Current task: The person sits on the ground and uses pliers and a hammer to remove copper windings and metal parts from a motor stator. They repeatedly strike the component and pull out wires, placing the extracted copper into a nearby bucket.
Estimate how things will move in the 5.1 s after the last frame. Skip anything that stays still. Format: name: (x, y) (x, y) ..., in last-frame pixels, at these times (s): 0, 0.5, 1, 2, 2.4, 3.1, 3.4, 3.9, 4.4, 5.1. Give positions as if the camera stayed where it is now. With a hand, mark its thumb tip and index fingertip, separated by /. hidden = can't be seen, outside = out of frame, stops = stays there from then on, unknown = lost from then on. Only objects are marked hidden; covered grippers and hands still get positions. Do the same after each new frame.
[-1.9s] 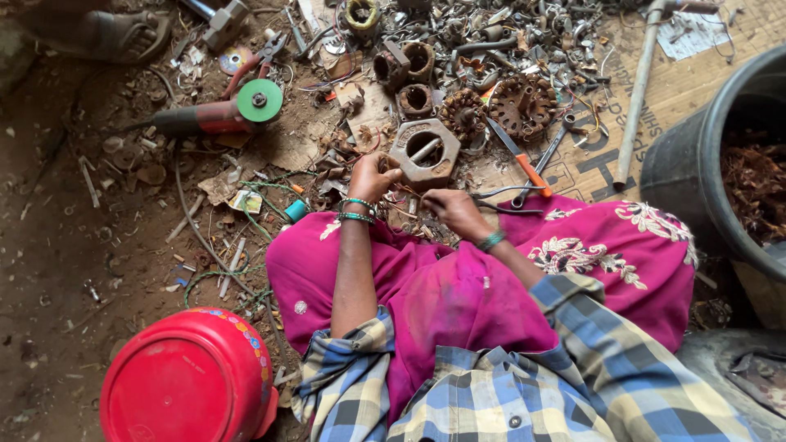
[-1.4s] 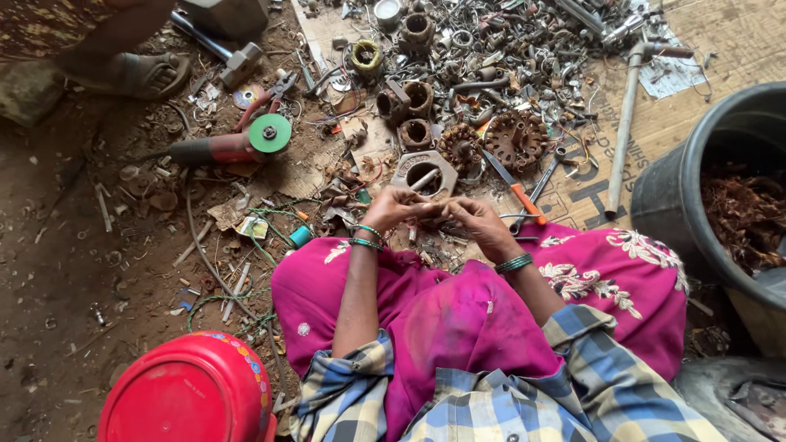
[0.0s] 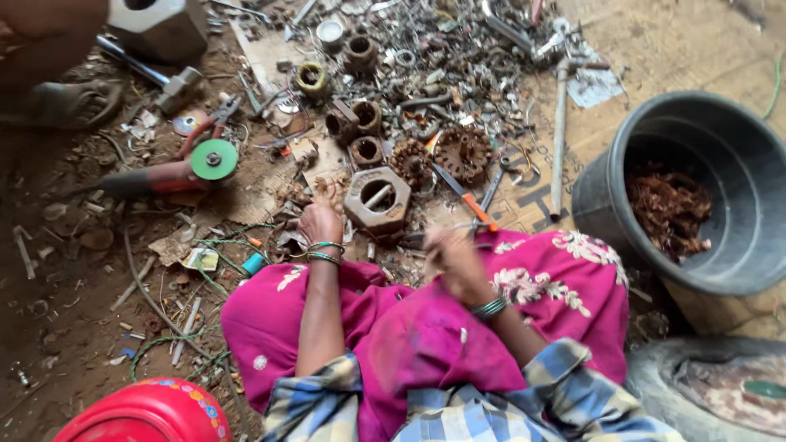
rusty square motor stator: (343, 123) (343, 123) (343, 123) (343, 123) (338, 103) (377, 143) (424, 183) (442, 206) (390, 183) (378, 174)
small bunch of copper wire: (440, 243) (641, 172) hidden hidden hidden hidden hidden hidden hidden hidden
left hand: (328, 208)/(326, 208) (300, 205)/(283, 180) (267, 192)/(211, 169) (303, 135)/(279, 115) (296, 121)/(269, 102) (349, 148)/(331, 112) (426, 206)/(403, 133) (457, 218)/(420, 164) (412, 192)/(379, 162) (400, 176)/(364, 153)
right hand: (440, 243)/(437, 244) (638, 162)/(644, 163) (656, 158)/(654, 151) (359, 130)/(363, 102) (330, 103)/(343, 86) (387, 128)/(381, 128) (430, 174)/(416, 173) (453, 207)/(443, 209) (464, 198)/(466, 190) (458, 229)/(458, 217)

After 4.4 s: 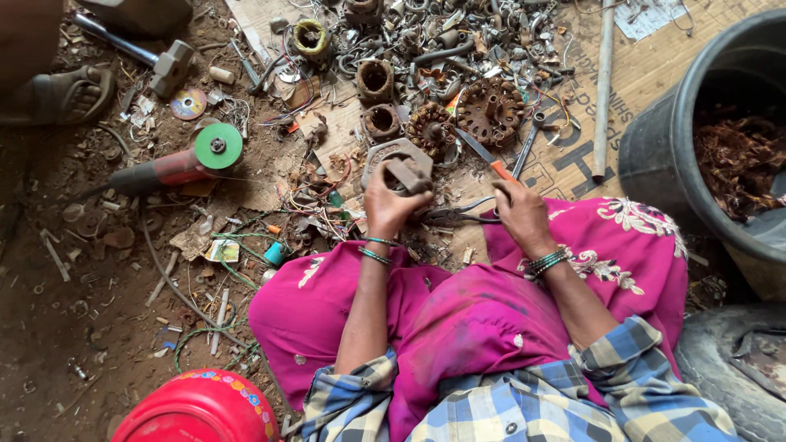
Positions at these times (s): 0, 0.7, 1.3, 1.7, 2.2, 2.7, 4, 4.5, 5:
rusty square motor stator: (404, 178) (390, 169) (399, 171) (404, 169) (409, 168) stops
dark metal pliers: (454, 216) (454, 216) (455, 225) (475, 182) (476, 171) (537, 176) (443, 169) (573, 201) (460, 167)
left hand: (430, 195)/(390, 162) (415, 178)/(372, 153) (424, 191)/(383, 151) (425, 191)/(389, 149) (428, 188)/(392, 147) (428, 194)/(393, 150) (427, 193)/(393, 152) (428, 197)/(394, 153) (425, 180)/(398, 153)
right hand: (490, 195)/(491, 183) (484, 225)/(483, 213) (480, 226)/(479, 222) (470, 215)/(470, 213) (466, 220)/(456, 206) (497, 224)/(475, 187) (463, 193)/(454, 182) (473, 201)/(460, 185) (466, 207)/(451, 216)

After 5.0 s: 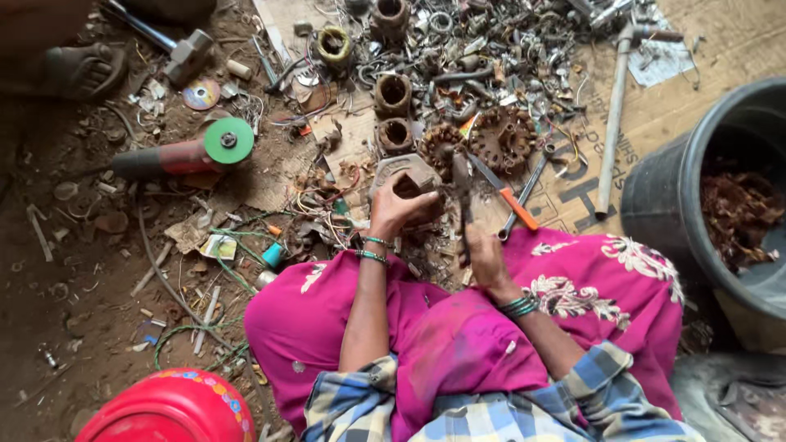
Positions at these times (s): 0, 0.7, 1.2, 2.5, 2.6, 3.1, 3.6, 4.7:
rusty square motor stator: (416, 192) (409, 183) (409, 178) (412, 180) (415, 177) (407, 184) (409, 174) (408, 182)
dark metal pliers: (463, 190) (431, 208) (443, 206) (606, 180) (426, 169) (534, 165) (461, 220) (452, 227)
left hand: (434, 199)/(409, 171) (410, 207)/(399, 151) (412, 201)/(412, 146) (427, 200)/(401, 159) (429, 199)/(403, 158) (424, 202)/(399, 163) (427, 185)/(389, 143) (413, 209)/(387, 160)
right hand: (472, 229)/(455, 236) (448, 230)/(439, 248) (458, 229)/(444, 246) (480, 202)/(475, 179) (450, 191)/(448, 199) (516, 218)/(484, 195) (477, 239)/(478, 263) (459, 247)/(484, 273)

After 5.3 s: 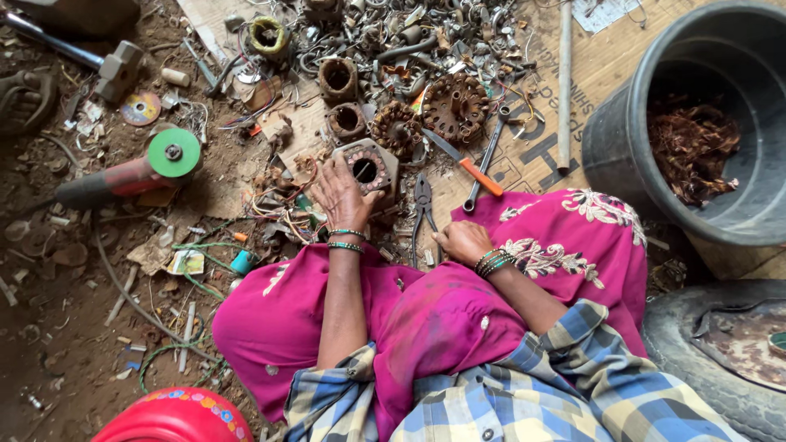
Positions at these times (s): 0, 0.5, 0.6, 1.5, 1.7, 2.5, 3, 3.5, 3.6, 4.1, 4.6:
dark metal pliers: (422, 209) (422, 209) (422, 209) (422, 209) (422, 209) (422, 209) (421, 206) (440, 221) (433, 219) (443, 208) (443, 200)
green-handled screwdriver: (303, 203) (303, 203) (303, 203) (303, 203) (290, 193) (239, 123) (328, 137) (337, 148) (338, 147) (344, 151) (349, 153)
left hand: (381, 194)/(336, 150) (320, 226)/(314, 218) (354, 255)/(351, 253) (331, 222)/(332, 227) (312, 211)/(313, 216) (298, 142)/(290, 130) (368, 154)/(356, 138) (373, 159)/(364, 146) (374, 158)/(365, 146) (377, 162)/(369, 151) (379, 163)/(372, 151)
right hand: (434, 233)/(452, 246) (435, 280)/(429, 278) (434, 284)/(420, 284) (427, 284)/(419, 286) (423, 283)/(415, 284) (425, 230)/(435, 212) (414, 233)/(437, 195) (444, 207)/(440, 212) (440, 212)/(437, 217) (440, 218)/(431, 201) (457, 195)/(436, 203)

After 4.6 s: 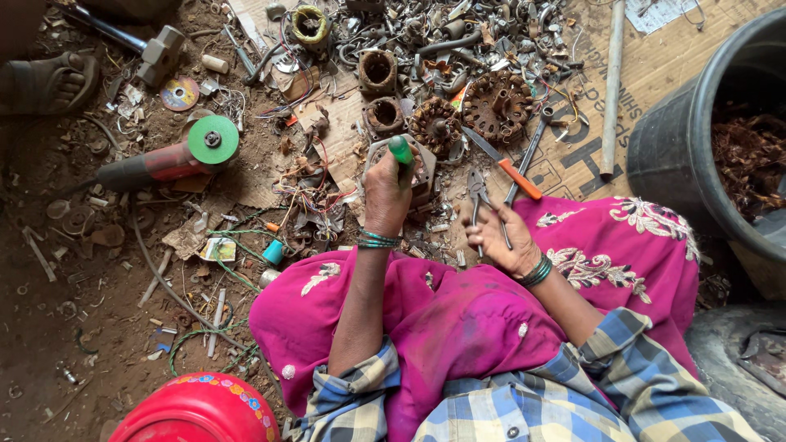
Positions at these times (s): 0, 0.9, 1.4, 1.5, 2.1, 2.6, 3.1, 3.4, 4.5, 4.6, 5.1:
dark metal pliers: (480, 201) (468, 184) (461, 177) (492, 157) (511, 153) (511, 158) (508, 161) (508, 166) (552, 148) (548, 150) (527, 166)
green-handled screwdriver: (400, 151) (420, 162) (423, 171) (424, 165) (408, 167) (422, 175) (421, 168) (421, 169) (410, 170) (416, 170) (423, 169)
left hand: (419, 161)/(413, 149) (426, 166)/(422, 154) (428, 170)/(425, 161) (426, 171)/(423, 159) (416, 169)/(411, 160) (433, 174)/(435, 169) (427, 171)/(420, 164) stops
right hand: (494, 197)/(471, 204) (469, 233)/(483, 198) (486, 226)/(500, 173) (507, 225)/(529, 176) (508, 222)/(528, 160) (504, 225)/(529, 167) (501, 226)/(522, 172) (501, 230)/(524, 173) (535, 220)/(573, 156) (531, 221)/(569, 156) (524, 231)/(551, 174)

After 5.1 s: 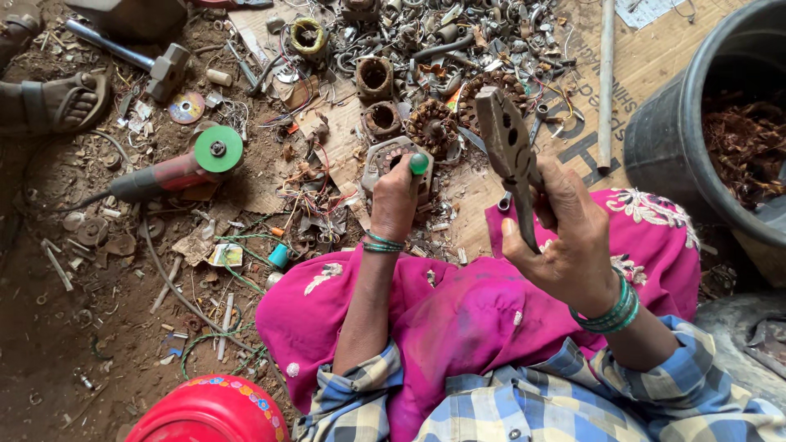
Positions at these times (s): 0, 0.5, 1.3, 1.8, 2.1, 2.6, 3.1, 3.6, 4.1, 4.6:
dark metal pliers: (511, 153) (440, 183) (682, 180) (536, 133) (536, 137) (534, 148) (713, 230) (506, 138) (521, 139) (517, 138)
green-handled screwdriver: (418, 165) (397, 169) (424, 176) (395, 169) (406, 164) (414, 167) (422, 169) (417, 168) (429, 153) (363, 82)
left hand: (420, 168)/(416, 157) (412, 178)/(415, 166) (419, 177)/(419, 161) (413, 165)/(411, 158) (418, 165)/(414, 158) (419, 170)/(410, 155) (422, 171)/(419, 158) (409, 177)/(412, 160) (426, 165)/(416, 167) (325, 135)/(320, 138)
right hand: (515, 220)/(538, 161) (474, 235)/(472, 175) (531, 222)/(565, 171) (515, 209)/(545, 144) (520, 209)/(551, 142) (517, 220)/(559, 145) (569, 263)/(637, 168) (512, 224)/(533, 154) (516, 220)/(542, 148) (516, 217)/(533, 158)

